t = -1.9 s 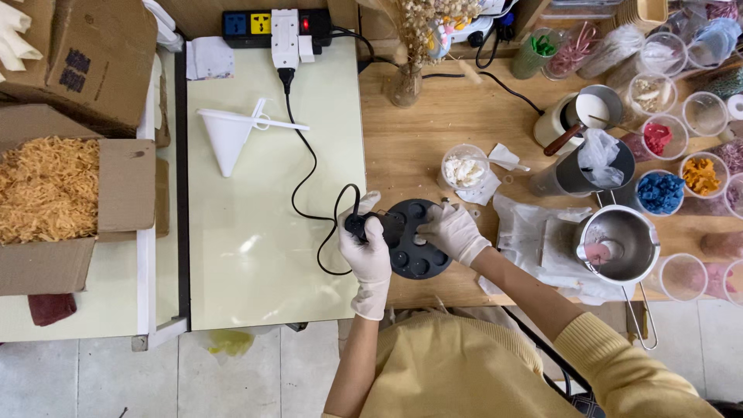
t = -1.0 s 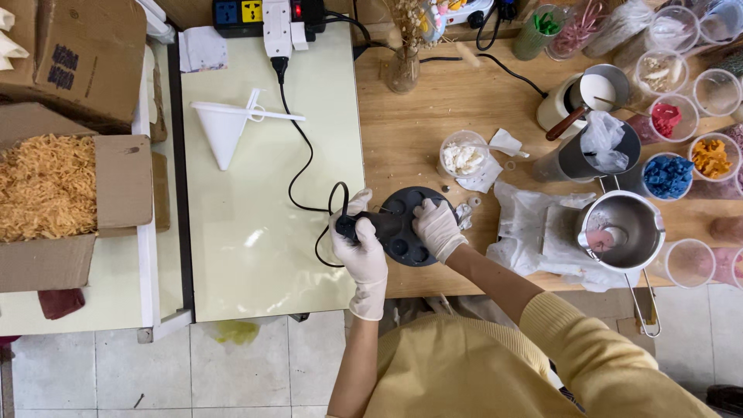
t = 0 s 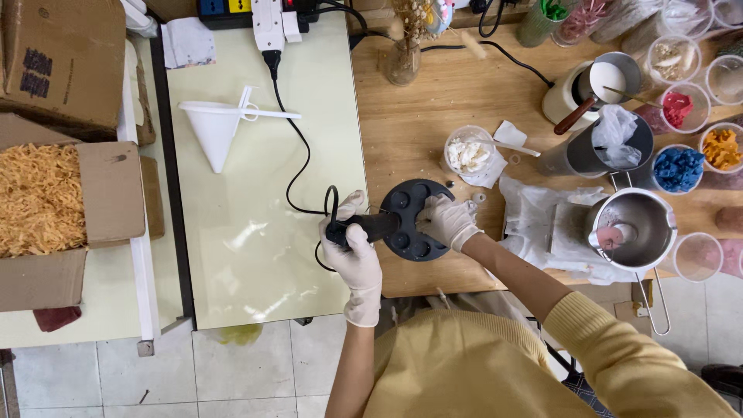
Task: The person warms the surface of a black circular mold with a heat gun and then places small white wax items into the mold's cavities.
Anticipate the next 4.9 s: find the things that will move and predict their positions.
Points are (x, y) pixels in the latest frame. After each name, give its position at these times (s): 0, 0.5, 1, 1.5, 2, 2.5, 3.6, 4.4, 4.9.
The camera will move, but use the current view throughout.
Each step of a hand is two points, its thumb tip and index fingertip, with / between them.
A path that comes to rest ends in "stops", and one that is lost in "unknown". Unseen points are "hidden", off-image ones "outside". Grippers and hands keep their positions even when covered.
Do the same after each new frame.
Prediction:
black heat gun: (358, 229) (361, 228) (361, 233) (367, 232) (368, 230) (361, 230) (386, 224) (387, 233) (393, 239)
small white tissue wad: (424, 211) (423, 211) hidden hidden hidden hidden (459, 241) (445, 253) (431, 258)
left hand: (354, 224)/(349, 212) (356, 220)/(352, 208) (359, 224)/(353, 212) (363, 223)/(359, 210) (362, 222)/(357, 210) (355, 225)/(351, 212) (400, 216)/(394, 209) (390, 223)/(391, 214) (388, 228)/(389, 217)
right hand: (421, 225)/(421, 221) (425, 210)/(427, 207) (421, 219)/(423, 217) (422, 213)/(423, 210) (420, 212)/(422, 209) (422, 215)/(425, 216) (458, 241)/(460, 236) (444, 254)/(448, 250) (429, 259)/(436, 257)

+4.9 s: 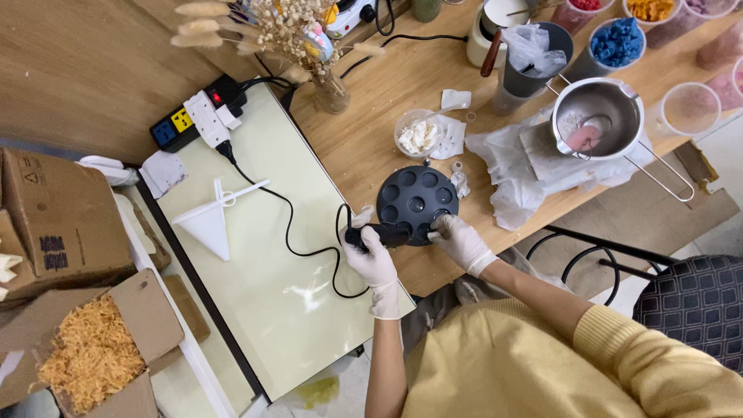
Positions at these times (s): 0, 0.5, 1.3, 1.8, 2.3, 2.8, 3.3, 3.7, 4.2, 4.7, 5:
black heat gun: (376, 235) (373, 233) (368, 225) (373, 221) (371, 222) (365, 227) (362, 226) (362, 225) (359, 227) (358, 224) (371, 220)
small white tissue wad: (433, 236) (433, 226) (433, 212) (421, 207) (416, 212) hidden hidden hidden (412, 231) (435, 222) (415, 203)
left hand: (367, 227)/(364, 217) (360, 223)/(359, 215) (354, 218)/(351, 210) (366, 212)/(364, 207) (371, 212)/(370, 207) (359, 218)/(355, 211) (356, 217)/(351, 211) (354, 217)/(350, 211) (350, 220)/(346, 214) (352, 217)/(347, 211) (368, 210)/(364, 205)
right hand: (431, 237)/(437, 233) (429, 227)/(416, 207) (431, 214)/(434, 203) (419, 208)/(424, 202) (416, 213)/(417, 209) (415, 227)/(409, 222) (410, 234)/(406, 230) (411, 234)/(408, 230) (414, 235)/(410, 230) (437, 228)/(430, 224) (417, 208)/(411, 199)

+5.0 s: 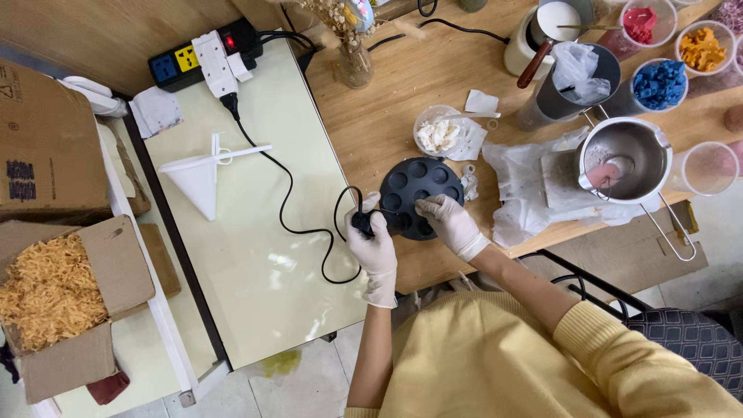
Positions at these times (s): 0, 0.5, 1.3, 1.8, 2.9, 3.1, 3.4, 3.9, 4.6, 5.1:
black heat gun: (375, 222) (381, 218) (398, 255) (409, 255) (440, 264) (437, 262) (430, 266) (379, 244) (378, 253) (384, 254)
small white tissue wad: (420, 209) (442, 214) (438, 213) (452, 204) (469, 236) (466, 240) (461, 240) (447, 233) (458, 227) (454, 233)
left hand: (374, 211)/(371, 204) (387, 209)/(383, 202) (402, 245)/(387, 248) (405, 250)/(392, 253) (470, 292)/(457, 274) (467, 293)/(459, 277) (464, 292)/(452, 277) (387, 240)/(371, 232) (370, 248)/(364, 238) (375, 249)/(368, 242)
right hand: (422, 214)/(418, 203) (446, 218)/(439, 206) (439, 213)/(436, 205) (456, 206)/(449, 201) (471, 238)/(470, 233) (469, 242)/(468, 237) (462, 241)/(462, 235) (443, 235)/(449, 229) (457, 229)/(466, 224) (451, 235)/(460, 229)

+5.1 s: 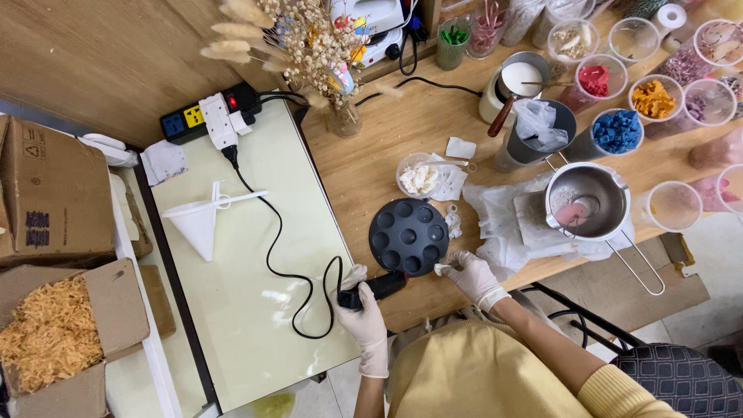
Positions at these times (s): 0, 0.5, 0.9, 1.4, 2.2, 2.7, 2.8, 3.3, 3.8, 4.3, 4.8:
black heat gun: (370, 289) (367, 288) (359, 294) (360, 296) (360, 291) (359, 286) (360, 283) (364, 281) (373, 288) (366, 290) (396, 298)
small white tissue wad: (441, 268) (413, 267) (414, 271) (412, 261) (407, 262) hidden hidden hidden (412, 266) (421, 267) (451, 267)
left hand: (362, 285)/(355, 278) (361, 285)/(352, 278) (351, 291)/(343, 286) (352, 294)/(344, 293) (353, 286)/(345, 283) (352, 282)/(344, 276) (354, 280)/(346, 275) (357, 278)/(350, 273) (372, 284)/(364, 278) (364, 287)/(354, 283) (394, 297)/(385, 287)
right hand: (438, 270)/(447, 264) (416, 269)/(418, 263) (420, 274)/(415, 269) (416, 266)/(415, 263) (411, 264)/(411, 261) (412, 262)/(420, 260) (414, 259)/(422, 258) (413, 267)/(414, 266) (414, 269)/(417, 267) (422, 267)/(424, 263) (450, 268)/(456, 264)

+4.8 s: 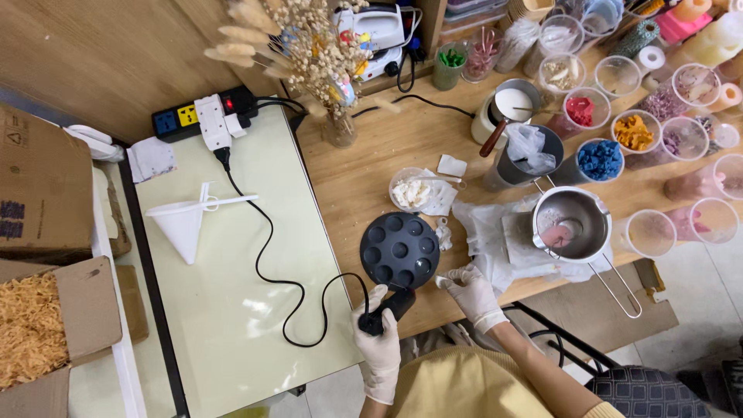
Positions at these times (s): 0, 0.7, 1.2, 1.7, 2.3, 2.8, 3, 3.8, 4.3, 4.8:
black heat gun: (387, 311) (385, 305) (375, 309) (371, 307) (395, 288) (395, 284) (388, 287) (362, 312) (360, 311) (358, 307)
small white tissue wad: (441, 282) (441, 282) (419, 281) (409, 269) (444, 284) (433, 276) (430, 280) (424, 267) (411, 268) (409, 274)
left hand: (385, 310)/(376, 300) (381, 304)/(374, 299) (369, 306)/(358, 303) (365, 304)/(353, 299) (386, 287)/(379, 283) (388, 283)/(380, 278) (382, 285)/(373, 284) (354, 311)/(345, 310) (352, 312)/(340, 308) (350, 306)/(339, 306)
right hand: (441, 283)/(446, 279) (440, 281)/(446, 278) (420, 289)/(418, 282) (414, 277)/(410, 270) (448, 289)/(444, 284) (437, 279)/(433, 270) (428, 275)/(425, 259) (424, 269)/(425, 264) (409, 270)/(412, 267) (416, 276)/(411, 272)

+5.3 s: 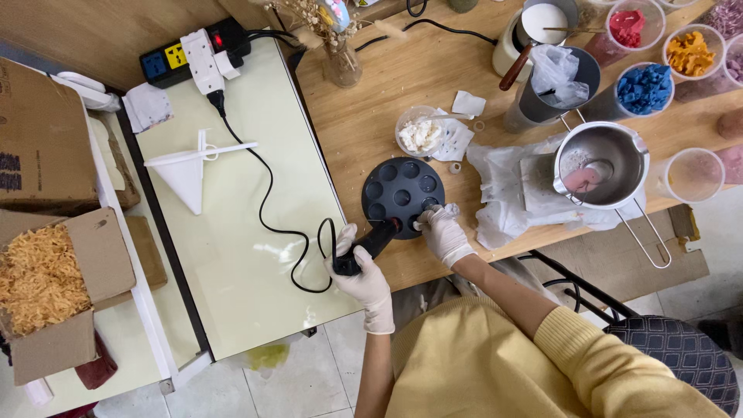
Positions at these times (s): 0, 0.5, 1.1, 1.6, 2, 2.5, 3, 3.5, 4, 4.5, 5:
black heat gun: (366, 246) (371, 246) (376, 245) (377, 243) (383, 243) (378, 250) (364, 257) (362, 252) (361, 250) (352, 261) (349, 265)
small white tissue wad: (419, 225) (422, 228) (434, 230) (440, 235) (445, 234) (441, 236) (421, 203) (415, 205) (419, 197) (414, 212) (427, 192)
left hand: (357, 245)/(347, 245) (365, 243)/(355, 240) (370, 244)/(359, 241) (371, 241)/(361, 238) (375, 238)/(365, 235) (368, 246)/(359, 245) (353, 254)/(343, 251) (352, 250)/(344, 246) (350, 250)/(341, 244) (342, 258)/(333, 256) (339, 265)/(330, 263)
right hand: (420, 226)/(419, 222) (422, 230)/(422, 225) (432, 231)/(434, 228) (444, 237)/(442, 231) (446, 236)/(446, 230) (443, 238)/(437, 231) (420, 206)/(424, 200) (414, 210)/(416, 203) (419, 203)/(418, 197) (417, 214)/(415, 208) (424, 198)/(422, 192)

